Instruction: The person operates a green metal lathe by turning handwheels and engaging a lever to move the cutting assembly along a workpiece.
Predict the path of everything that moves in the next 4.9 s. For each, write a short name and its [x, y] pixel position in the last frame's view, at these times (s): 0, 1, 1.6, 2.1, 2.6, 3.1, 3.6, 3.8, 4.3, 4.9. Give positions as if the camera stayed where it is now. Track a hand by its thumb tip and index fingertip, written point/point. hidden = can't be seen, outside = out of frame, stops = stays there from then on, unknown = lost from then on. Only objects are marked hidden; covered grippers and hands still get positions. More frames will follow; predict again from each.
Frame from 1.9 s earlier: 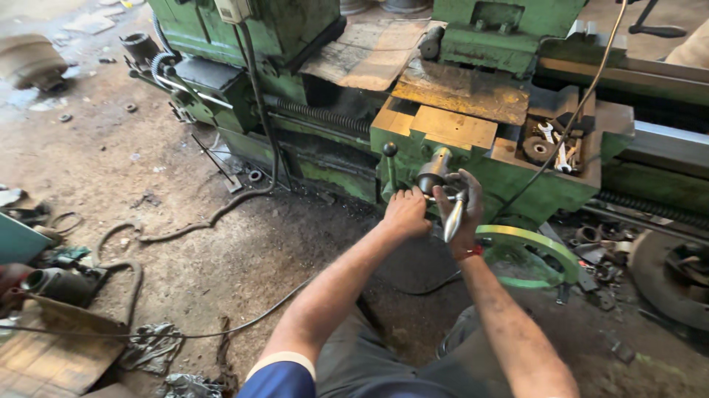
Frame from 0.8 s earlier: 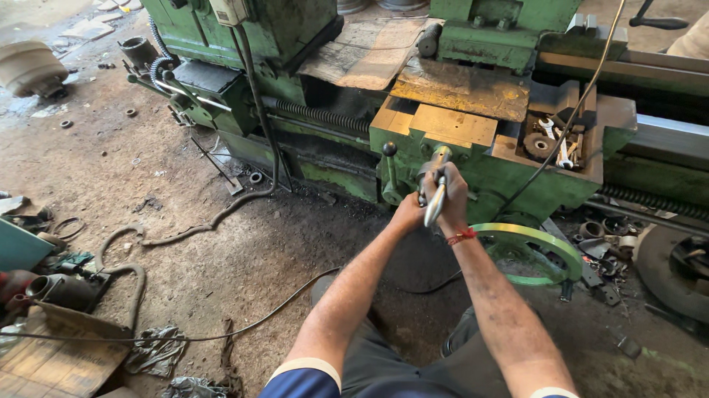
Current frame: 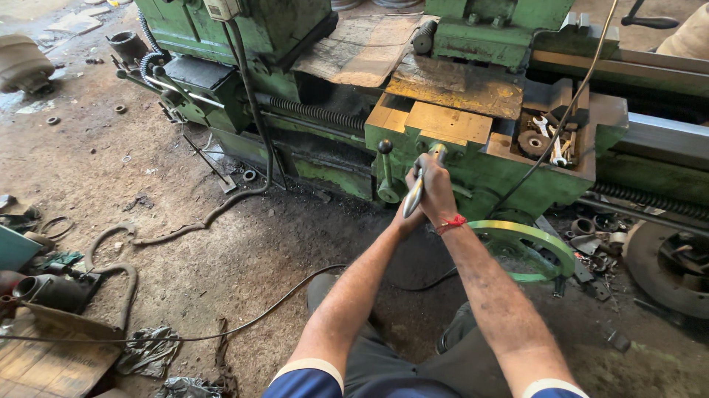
left hand: [435, 201]/[431, 191] [439, 189]/[426, 174] [438, 197]/[435, 188] [438, 198]/[439, 194] [437, 200]/[439, 198] [438, 195]/[443, 193] [440, 187]/[443, 193] [438, 191]/[446, 191] [439, 192]/[445, 198] [439, 193]/[441, 204]
right hand: [411, 174]/[417, 173] [401, 174]/[405, 171] [400, 178]/[403, 172] [397, 178]/[401, 170] [397, 177]/[400, 171] [397, 174]/[398, 172] [395, 176]/[395, 173] [394, 176]/[395, 174] [391, 178]/[392, 177] [389, 178]/[390, 178]

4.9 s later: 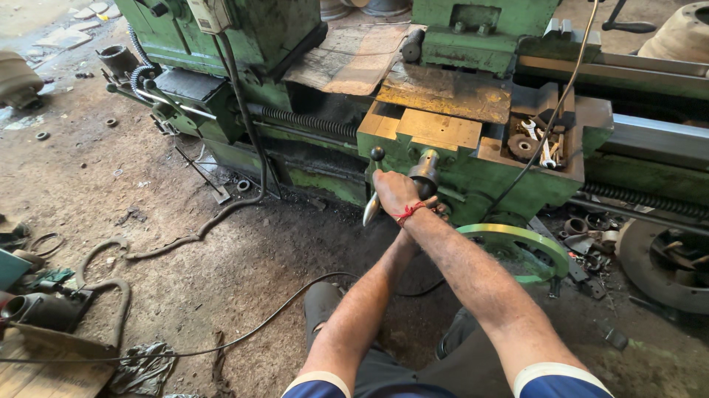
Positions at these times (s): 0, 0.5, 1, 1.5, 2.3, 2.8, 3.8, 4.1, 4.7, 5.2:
left hand: [433, 197]/[435, 208] [431, 197]/[435, 206] [417, 235]/[422, 234] [351, 194]/[351, 193] [390, 181]/[388, 180] [392, 186]/[389, 185] [392, 201]/[399, 191] [412, 213]/[405, 210] [417, 211]/[410, 210] [418, 211]/[409, 210]
right hand: [382, 184]/[383, 184] [381, 185]/[383, 185] [378, 187]/[380, 185] [380, 193]/[382, 193] [375, 203]/[377, 201] [379, 201]/[378, 203] [408, 237]/[402, 230] [422, 180]/[422, 176] [431, 185]/[428, 180] [452, 196]/[466, 190]

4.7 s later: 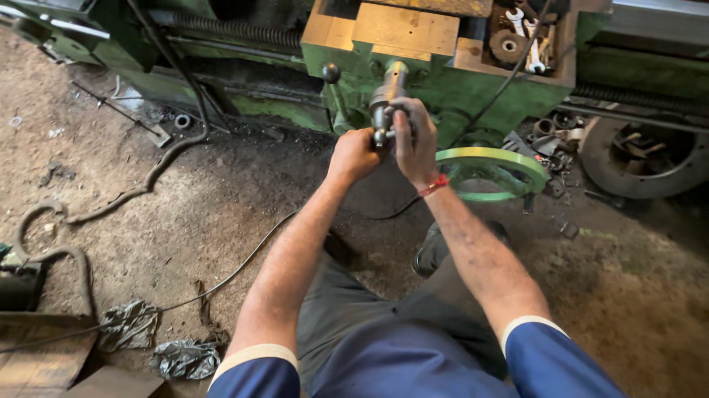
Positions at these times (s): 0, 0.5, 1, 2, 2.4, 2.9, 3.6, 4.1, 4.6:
silver ball crank handle: [381, 136] [383, 136] [382, 137] [380, 135] [432, 125] [384, 143] [380, 148] [383, 146] [386, 148]
left hand: [388, 146]/[379, 144] [388, 145]/[378, 144] [388, 145]/[379, 145] [389, 144]/[386, 143] [436, 136]/[434, 129] [395, 151]/[398, 146] [400, 145]/[402, 148] [401, 145]/[401, 138] [404, 146]/[402, 138]
right hand: [403, 115]/[399, 108] [425, 120]/[440, 112] [429, 121]/[446, 112] [387, 89]/[380, 104] [443, 81]/[431, 96] [366, 98]/[377, 116] [349, 98]/[363, 113] [343, 105]/[356, 118] [342, 108]/[353, 119]

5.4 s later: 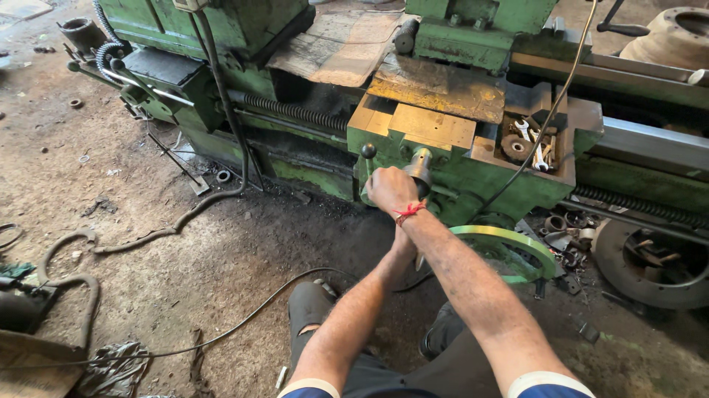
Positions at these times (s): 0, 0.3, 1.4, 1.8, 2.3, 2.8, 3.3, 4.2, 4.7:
silver ball crank handle: [405, 210] [407, 211] [411, 202] [411, 203] [411, 202] [415, 203] [420, 203] stops
left hand: [414, 208]/[419, 202] [419, 212]/[425, 206] [419, 195]/[421, 211] [422, 192]/[424, 212] [420, 189]/[425, 209] [421, 197]/[426, 205] [417, 191]/[397, 192] [423, 193]/[400, 199] [423, 199]/[407, 209]
right hand: [369, 178]/[380, 187] [369, 183]/[378, 188] [372, 194]/[373, 195] [372, 196]/[373, 199] [372, 198]/[373, 199] [375, 207]/[376, 204] [460, 179]/[448, 186] [435, 165]/[433, 182] [418, 173]/[420, 192]

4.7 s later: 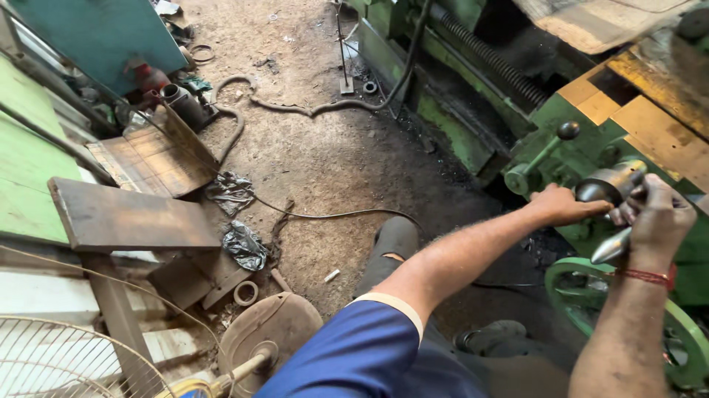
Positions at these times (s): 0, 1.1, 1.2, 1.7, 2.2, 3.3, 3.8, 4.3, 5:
silver ball crank handle: [616, 213] [608, 204] [607, 201] [598, 201] [588, 200] [588, 209] [585, 199] [590, 199] [597, 205]
left hand: [608, 210]/[568, 209] [605, 199]/[585, 221] [604, 198]/[587, 221] [596, 194]/[597, 222] [596, 200]/[607, 204] [593, 207]/[609, 213] [578, 207]/[597, 210] [607, 218]/[606, 225] [612, 212]/[615, 226]
right hand: [653, 179]/[637, 200] [630, 155]/[618, 167] [627, 152]/[614, 167] [607, 147]/[600, 163] [594, 141]/[591, 155] [629, 132]/[614, 152] [606, 126]/[600, 137] [580, 131]/[575, 145] [564, 137]/[563, 149]

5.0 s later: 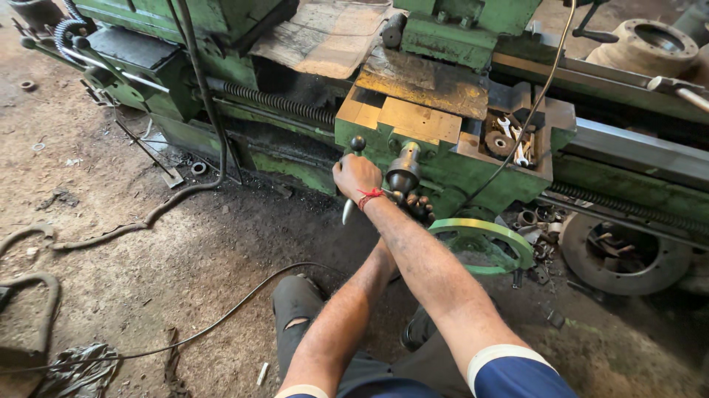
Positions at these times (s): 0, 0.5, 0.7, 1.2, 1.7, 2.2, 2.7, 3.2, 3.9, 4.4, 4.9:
silver ball crank handle: [390, 196] [390, 199] [387, 191] [409, 195] [406, 196] [404, 197] [401, 196] [398, 195] [392, 201] [388, 204] [389, 208]
left hand: [404, 194]/[411, 202] [376, 203]/[379, 207] [335, 181]/[340, 178] [392, 207]/[387, 201] [390, 204]/[386, 200] [394, 207]/[389, 201] [397, 209]/[391, 202] [399, 209]/[394, 206] [403, 207]/[401, 206] [407, 207]/[405, 196] [406, 207]/[400, 194]
right hand: [337, 164]/[344, 171] [338, 171]/[346, 174] [382, 177]/[386, 169] [423, 206]/[427, 189] [420, 200]/[424, 191] [418, 198]/[421, 191] [414, 191]/[417, 185] [408, 185]/[411, 179] [385, 165]/[390, 164] [372, 168]/[382, 171] [368, 170]/[379, 173]

